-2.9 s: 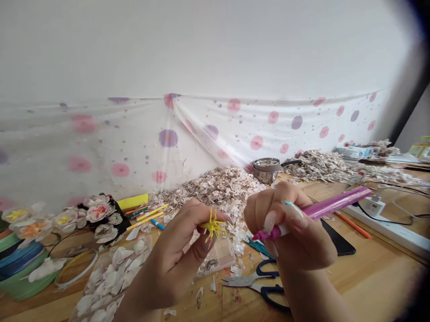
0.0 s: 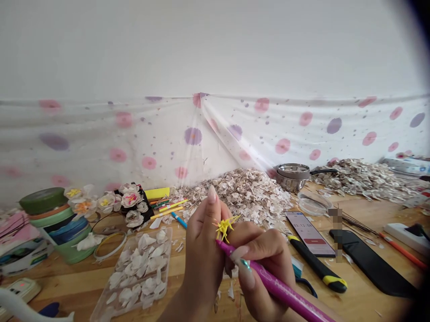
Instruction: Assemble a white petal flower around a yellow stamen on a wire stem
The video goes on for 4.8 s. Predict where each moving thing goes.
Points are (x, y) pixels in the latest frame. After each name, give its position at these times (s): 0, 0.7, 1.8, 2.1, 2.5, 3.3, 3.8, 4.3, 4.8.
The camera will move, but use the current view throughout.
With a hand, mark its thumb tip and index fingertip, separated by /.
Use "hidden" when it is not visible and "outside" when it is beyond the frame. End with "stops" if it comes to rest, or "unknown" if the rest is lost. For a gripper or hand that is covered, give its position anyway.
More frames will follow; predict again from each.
magenta acrylic marker: (277, 287) (298, 289) (318, 291) (303, 293) (302, 293) (313, 300) (306, 300) (308, 299) (337, 284)
left hand: (216, 190)/(224, 228) (220, 189)/(223, 227) (217, 192)/(221, 232) (219, 192)/(222, 230) (206, 196)/(222, 227) (217, 197)/(223, 233) (218, 199)/(224, 233) (216, 199)/(223, 233) (219, 192)/(217, 236)
right hand: (241, 272)/(238, 264) (237, 264)/(237, 263) (251, 274)/(249, 264) (249, 266)/(247, 257) (253, 268)/(251, 257) (254, 276)/(251, 270) (253, 271)/(248, 266) (246, 269)/(247, 267) (276, 271)/(280, 268)

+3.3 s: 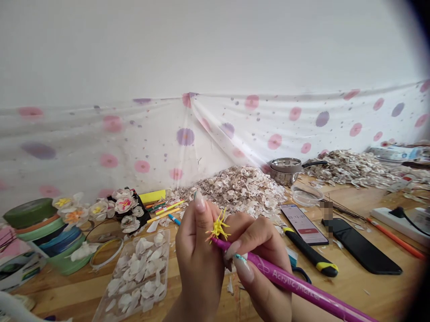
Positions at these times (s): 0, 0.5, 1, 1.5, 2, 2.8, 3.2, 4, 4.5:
magenta acrylic marker: (290, 284) (285, 284) (287, 283) (311, 267) (309, 277) (291, 288) (278, 292) (284, 291) (285, 291)
left hand: (204, 196)/(213, 230) (204, 198)/(214, 230) (203, 198)/(213, 230) (207, 190)/(208, 233) (218, 191)/(214, 235) (215, 191)/(214, 235) (215, 191)/(211, 234) (215, 194)/(214, 234) (214, 195)/(214, 237)
right hand: (238, 267)/(236, 262) (238, 263)/(233, 259) (232, 261)/(232, 260) (259, 260)/(262, 258) (245, 270)/(248, 272) (231, 267)/(236, 272) (221, 270)/(229, 275) (245, 279)/(237, 279) (242, 274)/(235, 276)

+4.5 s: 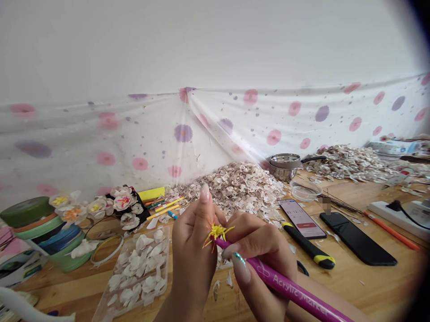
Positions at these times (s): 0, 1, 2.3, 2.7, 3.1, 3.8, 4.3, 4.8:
yellow stamen on wire stem: (217, 233) (216, 231) (212, 231) (205, 227) (200, 226) (197, 222) stops
magenta acrylic marker: (282, 284) (266, 289) (293, 287) (289, 265) (285, 259) (275, 269) (271, 272) (271, 272)
left hand: (211, 191)/(211, 233) (203, 187)/(214, 230) (207, 182)/(206, 235) (203, 179)/(208, 230) (196, 186)/(204, 233) stops
right hand: (239, 269)/(231, 271) (234, 273)/(224, 267) (227, 270)/(236, 279) (231, 255)/(237, 257) (224, 257)/(229, 262) (228, 260)/(219, 255) (224, 261)/(216, 263) (223, 270)/(214, 270)

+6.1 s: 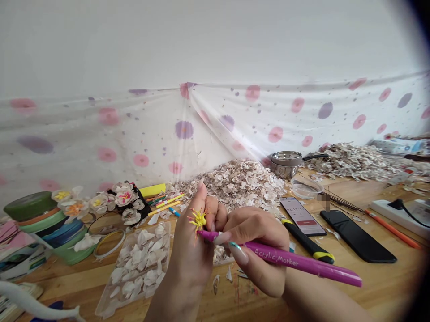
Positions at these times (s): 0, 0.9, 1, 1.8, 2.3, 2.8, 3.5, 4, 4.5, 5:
yellow stamen on wire stem: (199, 220) (199, 222) (201, 224) (204, 225) (201, 230) (199, 230) (197, 230) (197, 229) (198, 228) (203, 234)
magenta acrylic marker: (281, 257) (288, 252) (287, 256) (289, 253) (287, 258) (276, 272) (277, 270) (274, 277) (280, 277) (295, 265)
left hand: (205, 179)/(206, 230) (196, 182)/(205, 228) (194, 181)/(207, 229) (195, 182)/(203, 228) (187, 181)/(203, 230) (179, 183)/(205, 230) (183, 185)/(205, 234) (186, 180)/(207, 233) (183, 184)/(206, 232) (194, 184)/(202, 236)
right hand: (232, 256)/(222, 258) (242, 248)/(237, 254) (237, 256)/(232, 259) (240, 246)/(236, 250) (237, 255)/(232, 261) (234, 273)/(221, 268) (230, 271)/(225, 272) (232, 280)/(218, 278) (228, 275)/(223, 272) (252, 265)/(242, 260)

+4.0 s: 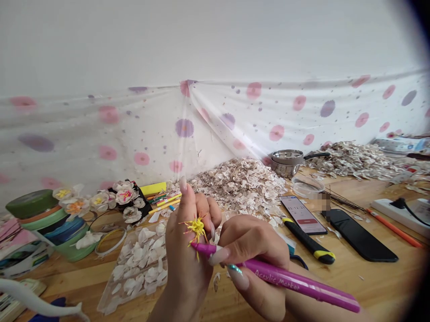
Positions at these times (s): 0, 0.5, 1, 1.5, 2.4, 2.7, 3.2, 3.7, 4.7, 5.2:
yellow stamen on wire stem: (197, 227) (198, 226) (203, 232) (216, 233) (216, 230) (216, 230) (217, 231) (218, 230) (219, 238) (220, 239)
magenta acrylic marker: (275, 276) (282, 276) (297, 265) (306, 236) (312, 256) (315, 253) (318, 255) (321, 252) (307, 230) (300, 227)
left hand: (186, 178)/(207, 231) (183, 182)/(206, 231) (194, 182)/(202, 235) (213, 179)/(216, 236) (206, 177)/(208, 230) (206, 178)/(207, 231) (209, 177)/(211, 230) (207, 175)/(209, 231) (217, 180)/(215, 236) (229, 184)/(216, 236)
right hand: (233, 280)/(219, 277) (229, 274)/(224, 271) (253, 264)/(242, 259) (269, 233)/(259, 248) (252, 243)/(243, 261) (253, 238)/(244, 254) (259, 243)/(252, 261) (260, 243)/(254, 262) (268, 235)/(271, 257) (261, 232)/(266, 254)

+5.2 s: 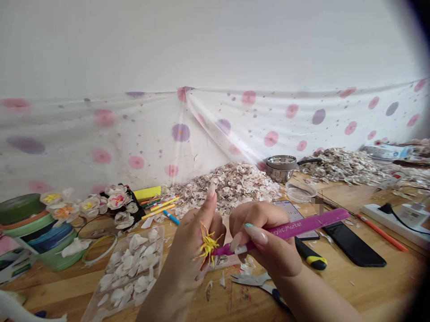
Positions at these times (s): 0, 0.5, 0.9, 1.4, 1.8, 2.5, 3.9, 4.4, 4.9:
yellow stamen on wire stem: (209, 244) (207, 240) (207, 242) (210, 256) (243, 260) (209, 227) (215, 230) (169, 238) (95, 203)
magenta acrylic marker: (284, 232) (285, 228) (285, 233) (320, 207) (252, 195) (296, 177) (224, 186) (149, 169) hidden
magenta marker cap: hidden hidden hidden hidden hidden (218, 198) (216, 214) (149, 203) hidden
left hand: (219, 190)/(205, 242) (218, 184)/(203, 238) (215, 184)/(205, 239) (235, 204)/(225, 238) (259, 211)/(245, 234) (223, 197)/(218, 214) (219, 199)/(218, 225) (136, 199)/(176, 187) (60, 181)/(104, 193)
right hand: (246, 237)/(253, 259) (255, 235)/(257, 259) (246, 244)/(247, 262) (287, 192)/(272, 181) (236, 179)/(241, 181) (294, 160)/(273, 170) (201, 201)/(196, 215) (147, 169)/(108, 183) unknown

